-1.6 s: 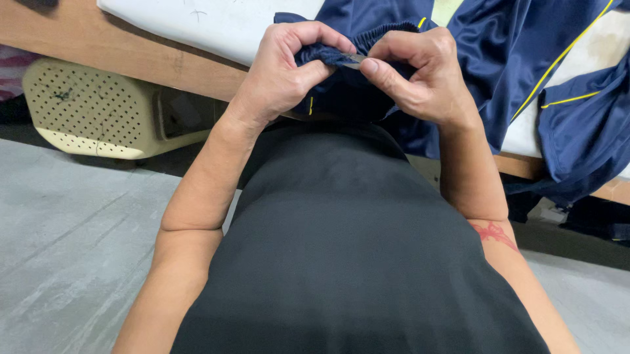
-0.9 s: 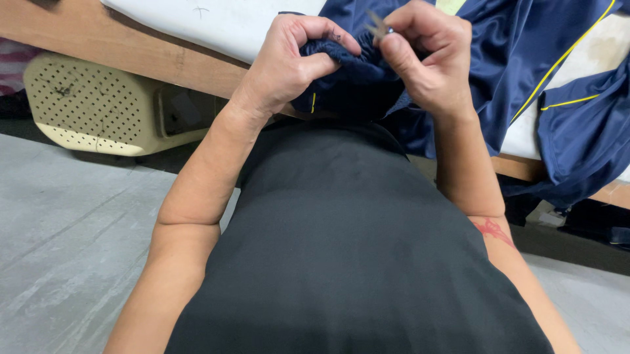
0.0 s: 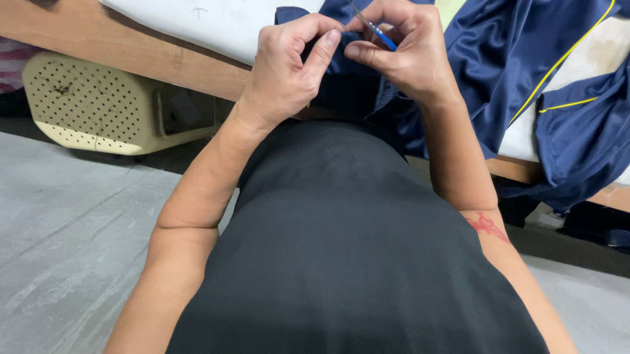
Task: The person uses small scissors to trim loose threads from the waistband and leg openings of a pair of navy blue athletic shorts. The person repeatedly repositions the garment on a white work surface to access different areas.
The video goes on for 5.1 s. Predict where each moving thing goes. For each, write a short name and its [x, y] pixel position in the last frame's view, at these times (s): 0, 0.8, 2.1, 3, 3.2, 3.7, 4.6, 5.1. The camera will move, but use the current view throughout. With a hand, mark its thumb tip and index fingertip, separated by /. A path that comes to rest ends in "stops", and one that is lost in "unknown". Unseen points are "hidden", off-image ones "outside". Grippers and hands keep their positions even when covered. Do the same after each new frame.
small blue-handled thread scissors: [376, 31] [364, 49] [406, 22] [393, 77] [383, 73] [407, 33] [435, 25] [423, 73]
navy athletic shorts with yellow piping: [413, 59] [422, 63] [417, 68] [439, 60] [441, 57] [439, 65] [411, 58] [424, 58]
left hand: [341, 31]/[346, 28] [348, 52]/outside [359, 55]/outside [353, 65]/[351, 63] [355, 63]/[354, 69] [337, 77]/[338, 79] [320, 69]/[310, 27] [348, 89]/[340, 21]
right hand: [351, 50]/[360, 33] [364, 51]/[379, 55] [418, 23]/[409, 25] [380, 75]/[394, 77] [377, 71]/[386, 76] [381, 36]/[380, 49] [411, 22]/[413, 31] [378, 77]/[391, 57]

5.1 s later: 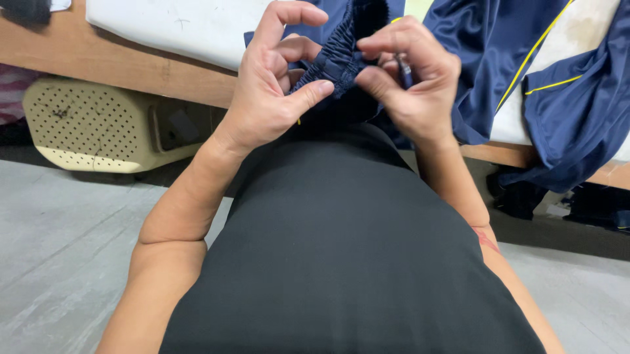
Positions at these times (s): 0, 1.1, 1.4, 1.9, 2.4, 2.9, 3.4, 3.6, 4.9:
small blue-handled thread scissors: [405, 69] [381, 61] [380, 62] [380, 65] [371, 68] [371, 66] [386, 63] [383, 59] [440, 29]
navy athletic shorts with yellow piping: [404, 54] [411, 46] [410, 45] [406, 46] [404, 48] [405, 46] [411, 43] [412, 41] [394, 68]
left hand: [331, 90]/[317, 24] [341, 70]/[353, 32] [341, 70]/[351, 29] [340, 68]/[348, 24] [340, 66]/[347, 19] [342, 67]/[349, 16] [339, 71]/[351, 19] [342, 72]/[351, 23] [308, 71]/[320, 27]
right hand: [361, 76]/[372, 55] [370, 61]/[388, 68] [364, 63]/[390, 64] [365, 67]/[389, 71] [360, 70]/[385, 68] [361, 70]/[386, 73] [374, 65]/[394, 68] [376, 57]/[394, 70] [431, 30]/[425, 43]

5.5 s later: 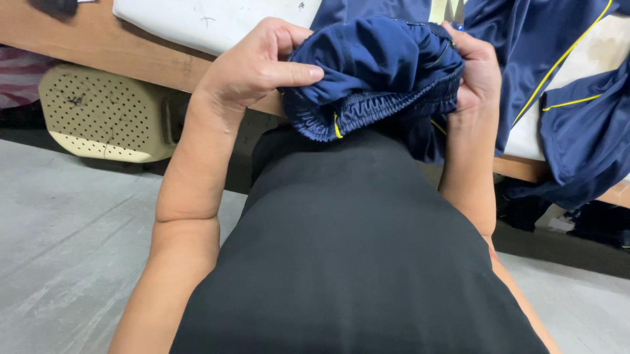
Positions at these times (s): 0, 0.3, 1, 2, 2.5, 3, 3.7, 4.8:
small blue-handled thread scissors: [456, 22] [467, 23] [377, 56] [402, 58] [415, 59] [413, 51] [410, 38] [393, 54]
navy athletic shorts with yellow piping: [404, 69] [402, 69] [422, 68] [402, 76] [397, 70] [410, 72] [401, 78] [404, 83]
left hand: [318, 75]/[330, 70] [342, 64]/[340, 68] [324, 40]/[335, 45] [337, 38]/outside [325, 49]/outside [309, 64]/[325, 16] [370, 62]/[377, 16] [369, 62]/[387, 39]
right hand: [444, 16]/[429, 20] [443, 9]/[440, 17] [396, 15]/[408, 24] unknown

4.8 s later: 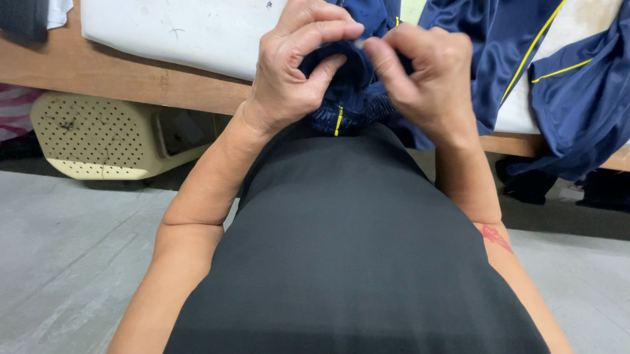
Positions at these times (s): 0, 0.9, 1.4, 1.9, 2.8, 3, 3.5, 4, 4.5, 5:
small blue-handled thread scissors: [366, 44] [442, 49] [396, 122] [423, 63] [356, 88] [363, 90] [381, 97] outside [412, 65] [441, 57]
navy athletic shorts with yellow piping: [379, 74] [398, 81] [401, 63] [386, 50] [388, 35] [384, 53] [404, 38] [395, 41] [384, 45] [379, 55]
left hand: [342, 56]/[354, 31] [352, 75]/[360, 40] unknown
right hand: [380, 36]/[395, 56] [424, 62]/[415, 54] [401, 115]/[400, 104] [385, 52]/[409, 26] [341, 89]/[347, 70] [420, 87]/[431, 76] [339, 104]/[353, 74] [488, 114]/[489, 118] [389, 50]/[404, 49] [427, 65]/[434, 80]

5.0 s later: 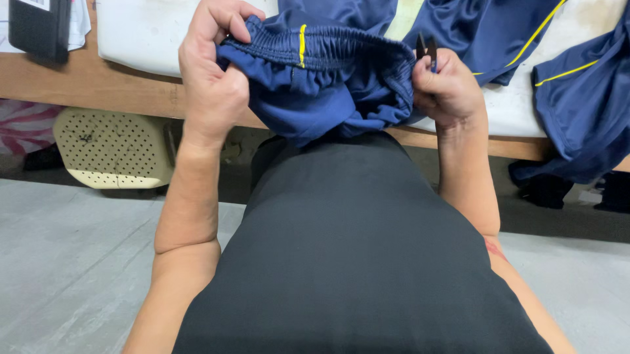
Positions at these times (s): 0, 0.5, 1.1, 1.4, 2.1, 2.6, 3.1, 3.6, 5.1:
small blue-handled thread scissors: [429, 57] [438, 25] [398, 69] [417, 56] [451, 33] [474, 17] hidden hidden [404, 50]
navy athletic shorts with yellow piping: [364, 59] [378, 60] [378, 41] [396, 45] [414, 21] [371, 22] [372, 18] [396, 24] [393, 20]
left hand: [239, 58]/[243, 44] [366, 57]/[363, 21] outside [339, 43]/outside [234, 40]/[242, 24] [236, 64]/[222, 70] [273, 74]/[265, 82] outside [324, 31]/outside
right hand: [416, 65]/[424, 80] [413, 22]/[408, 41] [369, 83]/[367, 70] [446, 15]/[455, 17] outside [481, 27]/outside [484, 8]/outside outside [407, 52]/[398, 39]

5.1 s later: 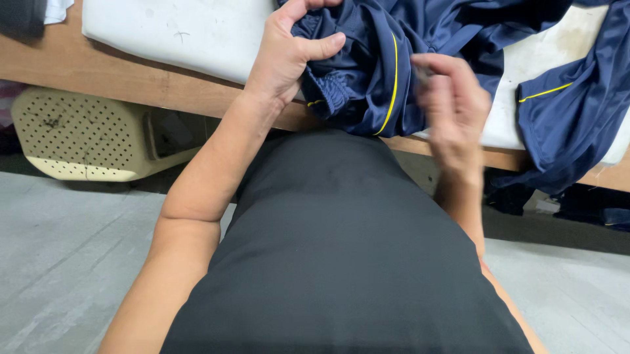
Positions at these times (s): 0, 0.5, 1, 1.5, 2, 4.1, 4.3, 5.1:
small blue-handled thread scissors: [421, 75] [379, 53] [395, 94] [376, 43] [369, 42] [511, 79] [423, 122] [462, 75]
navy athletic shorts with yellow piping: [413, 44] [418, 38] [413, 49] [415, 39] [415, 41] [424, 87] [417, 19] [431, 28]
left hand: [345, 43]/[339, 5] [357, 51]/[349, 15] [329, 48]/outside [343, 39]/outside [343, 38]/outside [326, 75]/[336, 56] [343, 86]/[351, 66] [298, 20]/[316, 1]
right hand: [424, 76]/[417, 63] [372, 56]/[383, 57] [375, 81]/[403, 71] [363, 45]/[379, 45] [359, 43]/[376, 42] [468, 90]/[482, 82] [416, 124]/[440, 90] [447, 49]/[456, 50]

